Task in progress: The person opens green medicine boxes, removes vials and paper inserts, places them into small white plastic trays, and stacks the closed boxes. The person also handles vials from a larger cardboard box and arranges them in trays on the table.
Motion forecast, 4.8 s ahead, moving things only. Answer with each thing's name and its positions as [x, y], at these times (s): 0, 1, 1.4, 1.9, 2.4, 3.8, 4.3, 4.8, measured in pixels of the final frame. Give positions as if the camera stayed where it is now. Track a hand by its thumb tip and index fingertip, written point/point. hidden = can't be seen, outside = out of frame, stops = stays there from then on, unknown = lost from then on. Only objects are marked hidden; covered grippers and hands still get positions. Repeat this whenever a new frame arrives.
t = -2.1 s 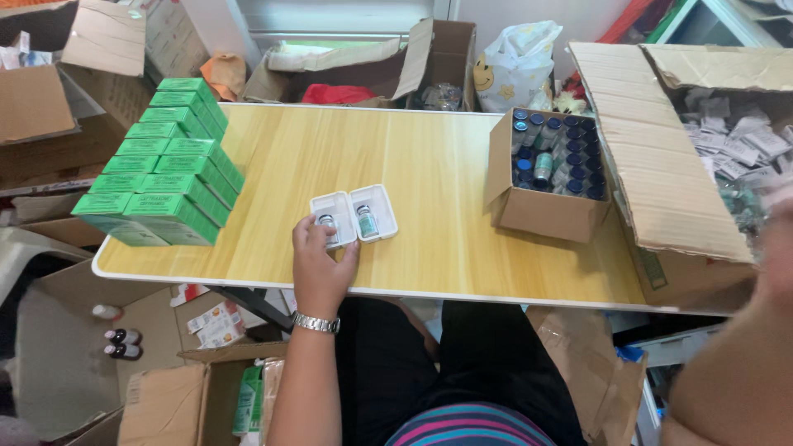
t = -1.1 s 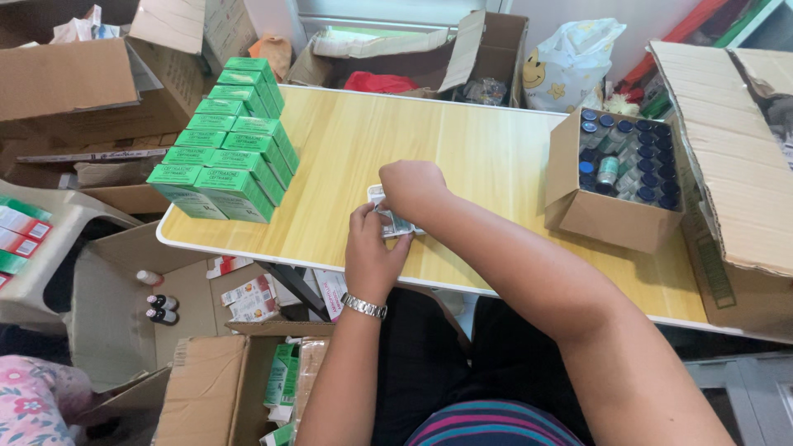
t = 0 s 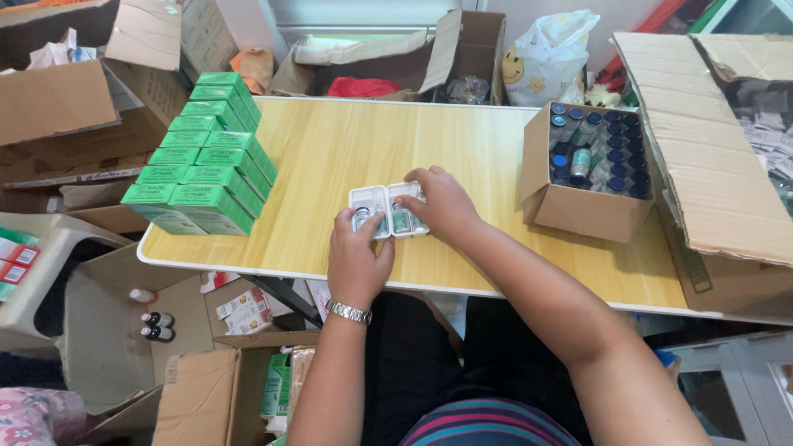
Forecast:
green medicine box: hidden hidden hidden hidden hidden [216, 428] [347, 331] [381, 333]
left hand: [390, 242]/[379, 216] [378, 248]/[363, 218] [372, 244]/[352, 213] [238, 336]/[220, 328] [255, 334]/[244, 328] outside/[206, 438] [319, 348]/[302, 300] [328, 336]/[325, 302]
right hand: [401, 203]/[412, 181] [525, 266]/[543, 260] [716, 281]/[736, 291] [572, 277]/[580, 271] [619, 281]/[619, 282] [380, 362]/[372, 357] [377, 370]/[368, 293] [413, 367]/[408, 301]

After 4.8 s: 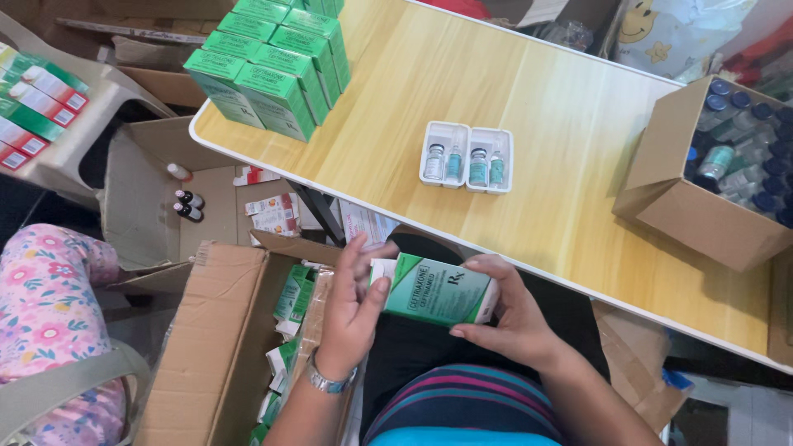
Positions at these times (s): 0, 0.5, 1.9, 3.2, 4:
green medicine box: [436, 292] [438, 291] [457, 291] [457, 322] [388, 269]
left hand: [380, 282]/[384, 245] [450, 339]/[413, 246] [455, 315]/[445, 277] [461, 328]/[445, 277] [383, 286]/[339, 246]
right hand: [458, 334]/[472, 266] [447, 321]/[471, 252] [442, 307]/[490, 263] [483, 297]/[473, 292] [435, 322]/[435, 260]

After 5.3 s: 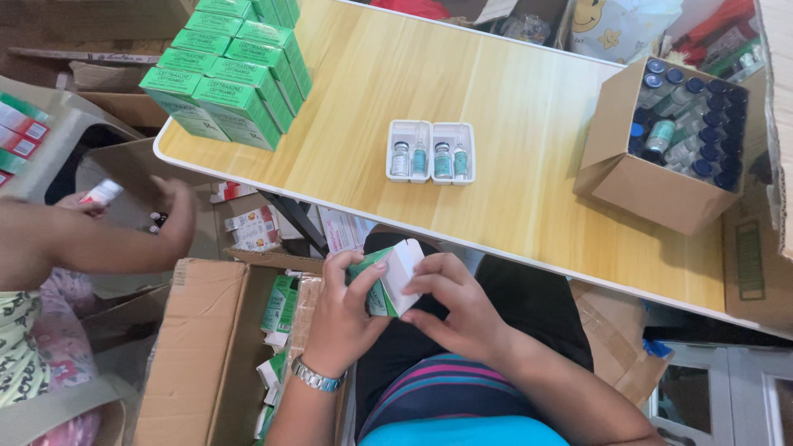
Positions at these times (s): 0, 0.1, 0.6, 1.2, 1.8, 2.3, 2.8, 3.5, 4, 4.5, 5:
white plastic tray with vial: [409, 150] [409, 150] [409, 150] [409, 150] [409, 150] [409, 150] [409, 150] [422, 152] [478, 147] [459, 133] [474, 134]
white plastic tray with vial: [452, 152] [452, 152] [452, 152] [452, 152] [452, 152] [452, 152] [452, 152] [472, 154] [512, 179] [525, 154] [521, 170]
green medicine box: [385, 280] [386, 280] [388, 277] [388, 279] [392, 279] [375, 300] [372, 301] [354, 299] [404, 183] [410, 157] [393, 167]
left hand: [393, 305]/[376, 261] [389, 304]/[376, 263] [385, 303]/[374, 256] [389, 300]/[380, 258] [391, 303]/[371, 251] [390, 327]/[352, 251] [386, 344]/[358, 260] [373, 329]/[334, 256] [404, 209]/[400, 134] [441, 195]/[411, 115] [556, 218]/[567, 152]
right hand: [411, 315]/[414, 295] [414, 310]/[419, 304] [407, 314]/[410, 313] [399, 320]/[406, 318] [401, 318]/[412, 318] [383, 334]/[392, 316] [382, 331]/[388, 316] [403, 187]/[398, 148] [467, 143]/[486, 96] [443, 120]/[477, 81] [724, 300]/[741, 291]

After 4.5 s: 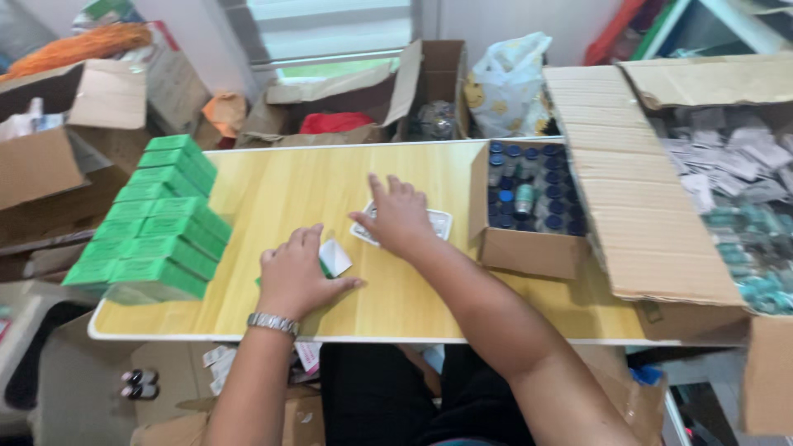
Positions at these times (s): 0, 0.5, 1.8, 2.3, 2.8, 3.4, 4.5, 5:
white plastic tray with vial: [372, 223] [386, 220] [386, 220] [386, 220] [391, 217] [358, 203] [300, 291] hidden
glass ampoule with teal label: [375, 236] [375, 236] [375, 236] [375, 236] [409, 223] [373, 210] hidden hidden
green medicine box: [322, 263] [306, 277] [306, 277] [306, 277] [302, 277] [322, 255] [301, 293] [309, 280]
folded white paper insert: hidden hidden [777, 82] [381, 221] [391, 212] [359, 200] [298, 288] hidden
left hand: [362, 285]/[320, 224] [441, 291]/[428, 236] [456, 355]/[448, 326] [356, 365]/[343, 344] [324, 319]/[282, 270] [343, 275]/[303, 229] [341, 295]/[264, 283] [318, 294]/[282, 269]
right hand: [353, 217]/[375, 177] [578, 338]/[583, 329] [719, 153]/[761, 117] [401, 218]/[374, 210] [400, 215]/[396, 186] [360, 203]/[365, 186] [298, 286]/[267, 253] [329, 254]/[337, 228]

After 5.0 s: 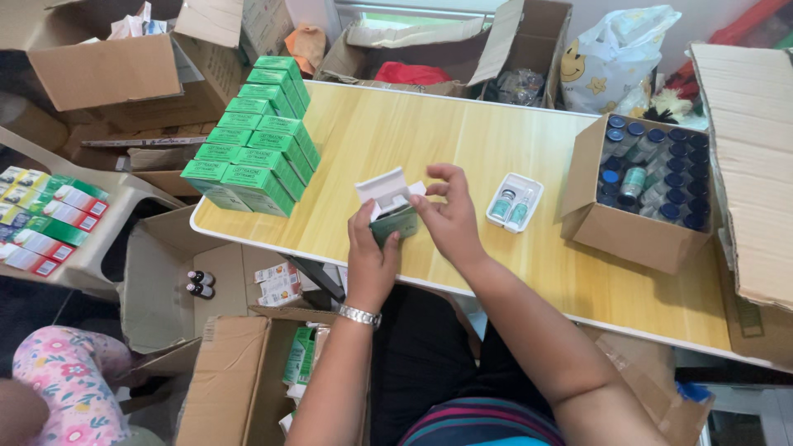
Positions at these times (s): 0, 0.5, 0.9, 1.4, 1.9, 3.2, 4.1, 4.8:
green medicine box: [393, 218] [392, 218] [391, 219] [390, 216] [362, 157] hidden hidden hidden
folded white paper insert: hidden hidden hidden hidden hidden hidden [776, 206] outside
left hand: [395, 235]/[370, 202] [393, 237]/[368, 197] [393, 236]/[357, 199] [393, 239]/[374, 209] [385, 242]/[337, 206] [493, 304]/[493, 275] [583, 382]/[603, 383] [556, 289]/[549, 270]
right hand: [418, 197]/[430, 173] [395, 207]/[400, 167] [405, 205]/[399, 194] [396, 223]/[393, 211] [365, 160]/[368, 143] [522, 306]/[516, 285] outside outside

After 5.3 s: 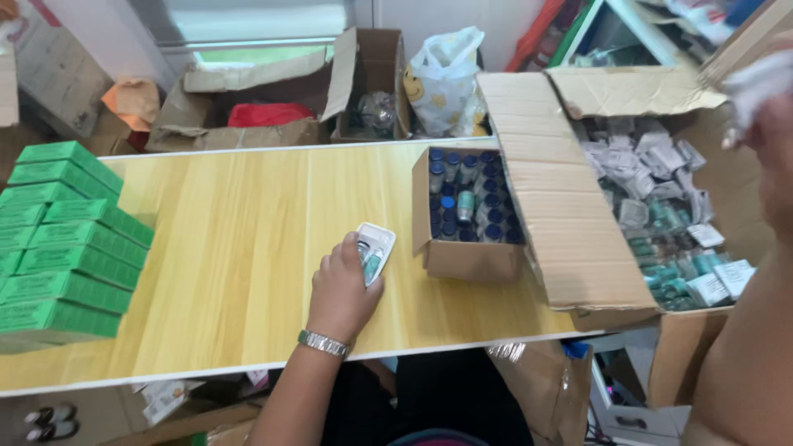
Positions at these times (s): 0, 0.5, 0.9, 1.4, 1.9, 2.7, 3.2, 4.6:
white plastic tray with vial: [370, 254] [333, 285] [325, 289] [347, 277] [347, 277] [347, 277] [347, 277] hidden
glass ampoule with teal label: [373, 264] [339, 294] [341, 293] [343, 292] [343, 292] [343, 292] hidden hidden
green medicine box: hidden hidden hidden outside outside [63, 442] [139, 350] [174, 349]
folded white paper insert: [758, 84] [336, 275] [333, 283] [345, 273] [345, 273] [345, 273] [345, 273] hidden
left hand: [377, 278]/[352, 231] [330, 324]/[290, 279] [188, 382]/[141, 373] outside outside outside [172, 380]/[87, 389] [160, 334]/[150, 313]
right hand: [748, 118]/[755, 88] [343, 274]/[327, 272] [301, 302]/[288, 289] [210, 413]/[200, 403] [210, 403]/[195, 392] [203, 434]/[142, 396] [194, 379]/[171, 293] [201, 329]/[178, 313]

